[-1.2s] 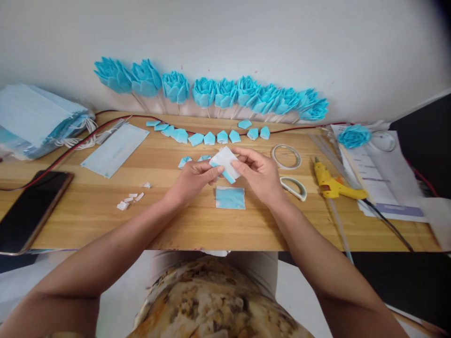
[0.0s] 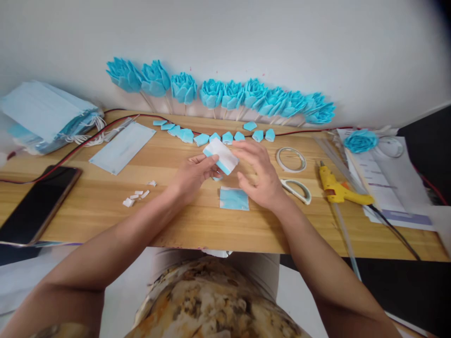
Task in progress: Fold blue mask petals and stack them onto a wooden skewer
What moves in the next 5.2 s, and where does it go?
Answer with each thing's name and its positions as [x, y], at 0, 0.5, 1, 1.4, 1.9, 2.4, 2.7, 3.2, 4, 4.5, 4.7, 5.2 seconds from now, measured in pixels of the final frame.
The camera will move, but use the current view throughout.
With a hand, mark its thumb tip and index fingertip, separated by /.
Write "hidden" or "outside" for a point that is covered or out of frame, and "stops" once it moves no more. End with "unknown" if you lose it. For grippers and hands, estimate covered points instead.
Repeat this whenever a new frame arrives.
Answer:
blue and white mask fabric petal: [221, 156] [222, 158] [224, 157] [227, 159] [230, 156] [234, 160] [234, 171] [232, 178] [231, 176] [230, 168] stops
left hand: [223, 155]/[221, 165] [227, 159]/[222, 169] [232, 163]/[227, 174] [237, 165]/[227, 178] [230, 165]/[225, 173] [234, 165]/[225, 176] [234, 172]/[223, 184] [236, 172]/[223, 185] [235, 168]/[222, 184] [231, 162]/[220, 177] [232, 163]/[222, 179] [225, 160]/[222, 173]
right hand: [239, 173]/[228, 153] [231, 172]/[225, 174] [232, 167]/[233, 166] [234, 166]/[234, 156] [233, 168]/[230, 149] [232, 167]/[230, 155] [236, 164]/[232, 154] [236, 171]/[234, 171] [239, 166]/[233, 162] [231, 166]/[228, 171] [229, 171]/[229, 171] [230, 170]/[236, 174]

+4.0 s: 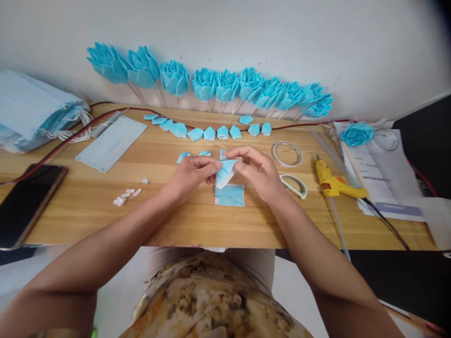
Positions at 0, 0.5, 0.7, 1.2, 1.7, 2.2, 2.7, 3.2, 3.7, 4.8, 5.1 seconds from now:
blue and white mask fabric petal: [225, 172] [224, 164] [226, 165] [226, 164] [226, 163] [225, 163] [227, 165] [219, 156] stops
left hand: [229, 164]/[216, 180] [225, 158]/[214, 174] [226, 159]/[216, 175] [219, 156]/[216, 170] [224, 160]/[218, 165] [222, 163]/[217, 166] [231, 165]/[219, 174] [219, 152]/[210, 166] [222, 153]/[214, 168] [223, 154]/[214, 169] [226, 155]/[214, 171]
right hand: [234, 162]/[227, 157] [225, 162]/[223, 167] [223, 168]/[224, 167] [224, 166]/[230, 170] [224, 165]/[230, 170] [223, 167]/[233, 172] [223, 168]/[229, 171] [231, 164]/[219, 149] [224, 164]/[223, 166] [224, 165]/[221, 167] [225, 164]/[227, 165]

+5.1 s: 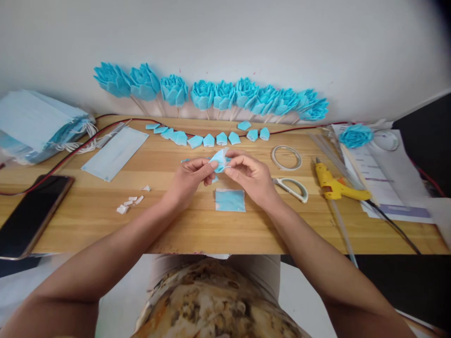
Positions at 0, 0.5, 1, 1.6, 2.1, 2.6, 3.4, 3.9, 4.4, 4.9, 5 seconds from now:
blue and white mask fabric petal: [219, 161] [223, 162] [222, 163] [224, 175] [220, 172] [221, 171] [220, 166] [222, 168] stops
left hand: [224, 162]/[214, 177] [228, 165]/[216, 178] [227, 172]/[216, 180] [228, 180]/[217, 187] [227, 175]/[217, 183] [230, 172]/[218, 183] [227, 168]/[216, 179] [228, 172]/[216, 183] [224, 172]/[216, 181] [228, 170]/[217, 180] [226, 166]/[219, 175]
right hand: [224, 170]/[226, 171] [224, 170]/[224, 160] [223, 170]/[226, 172] [225, 171]/[224, 167] [231, 168]/[217, 169] [231, 168]/[214, 169] [232, 160]/[227, 168] [229, 166]/[232, 170] [230, 164]/[231, 168] [228, 168]/[232, 174] [229, 167]/[233, 173]

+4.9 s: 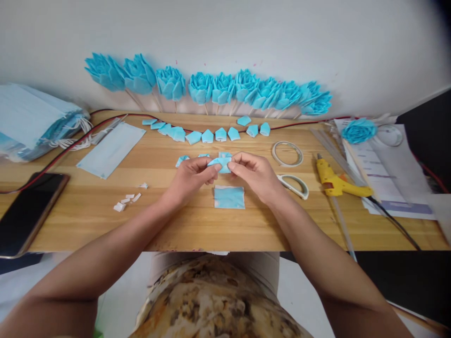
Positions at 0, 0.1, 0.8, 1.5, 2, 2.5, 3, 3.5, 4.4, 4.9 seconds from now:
blue and white mask fabric petal: [221, 164] [223, 164] [220, 166] [219, 164] [219, 163] [218, 164] [210, 157] [212, 158] [220, 171] [219, 175]
small white piece of tape: hidden hidden hidden hidden hidden hidden [259, 170] [255, 170] [261, 161] [225, 176]
left hand: [226, 167]/[216, 177] [224, 162]/[217, 172] [217, 155]/[214, 169] [216, 154]/[215, 166] [226, 166]/[216, 172] [225, 168]/[215, 172] [214, 159]/[208, 168] [215, 161]/[210, 169] [226, 173]/[216, 179] [228, 177]/[217, 181]
right hand: [227, 164]/[231, 171] [228, 163]/[232, 170] [227, 165]/[232, 171] [226, 164]/[231, 170] [225, 164]/[231, 171] [222, 165]/[230, 173] [295, 116]/[279, 123] [260, 174]/[256, 171] [263, 162]/[260, 164] [235, 172]/[223, 175]

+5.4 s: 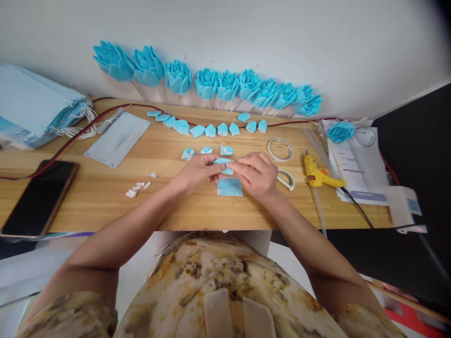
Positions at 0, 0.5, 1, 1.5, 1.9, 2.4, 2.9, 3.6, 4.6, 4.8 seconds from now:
blue and white mask fabric petal: [223, 166] [222, 164] [223, 170] [227, 160] [232, 161] [230, 160] [226, 160] [229, 169] [218, 176] [218, 176]
thin white tape roll: [280, 149] [280, 149] [280, 149] [280, 149] [280, 149] [280, 149] [280, 149] [266, 154] [244, 139] [246, 142]
white-handled scissors: [282, 178] [282, 178] [282, 178] [282, 178] [282, 178] [282, 178] [282, 178] [282, 178] [298, 181] [281, 194]
left hand: [235, 167]/[221, 173] [228, 158]/[221, 166] [230, 157]/[218, 170] [228, 164]/[218, 169] [229, 165]/[224, 169] [228, 163]/[221, 168] [225, 162]/[215, 168] [250, 166]/[256, 163] [236, 146]/[236, 157] [240, 149]/[238, 159]
right hand: [235, 165]/[226, 169] [237, 167]/[223, 167] [229, 168]/[223, 152] [234, 160]/[229, 148] [235, 160]/[233, 147] [233, 164]/[229, 149] [269, 153]/[263, 142] [277, 164]/[274, 166] [287, 191]/[278, 171] [286, 208]/[259, 189]

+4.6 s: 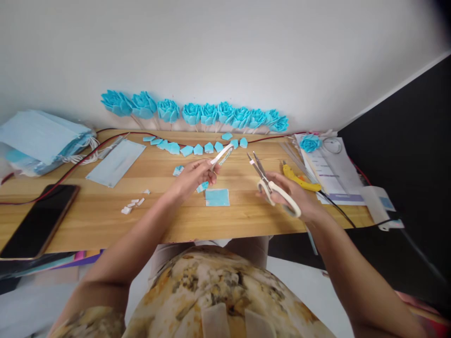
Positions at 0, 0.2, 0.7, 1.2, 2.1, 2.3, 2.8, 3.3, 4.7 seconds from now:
thin white tape roll: [222, 155] [224, 157] [232, 163] [236, 165] [233, 167] [232, 167] [230, 163] [235, 166] [238, 167]
white-handled scissors: [270, 186] [254, 197] [246, 194] [241, 188] [238, 200] [239, 209] [252, 202] [247, 197] [246, 195]
left hand: [216, 161]/[217, 169] [218, 163]/[220, 171] [227, 171]/[225, 180] [229, 175]/[226, 182] [228, 175]/[223, 183] [226, 172]/[220, 182] [224, 168]/[223, 180] [228, 174]/[224, 186] [227, 181]/[225, 191]
right hand: [261, 196]/[256, 180] [257, 208]/[240, 196] [251, 201]/[230, 196] [247, 192]/[226, 190] [237, 209]/[220, 201] [240, 225]/[221, 207] [264, 208]/[238, 202] [258, 203]/[232, 200] [258, 196]/[230, 198]

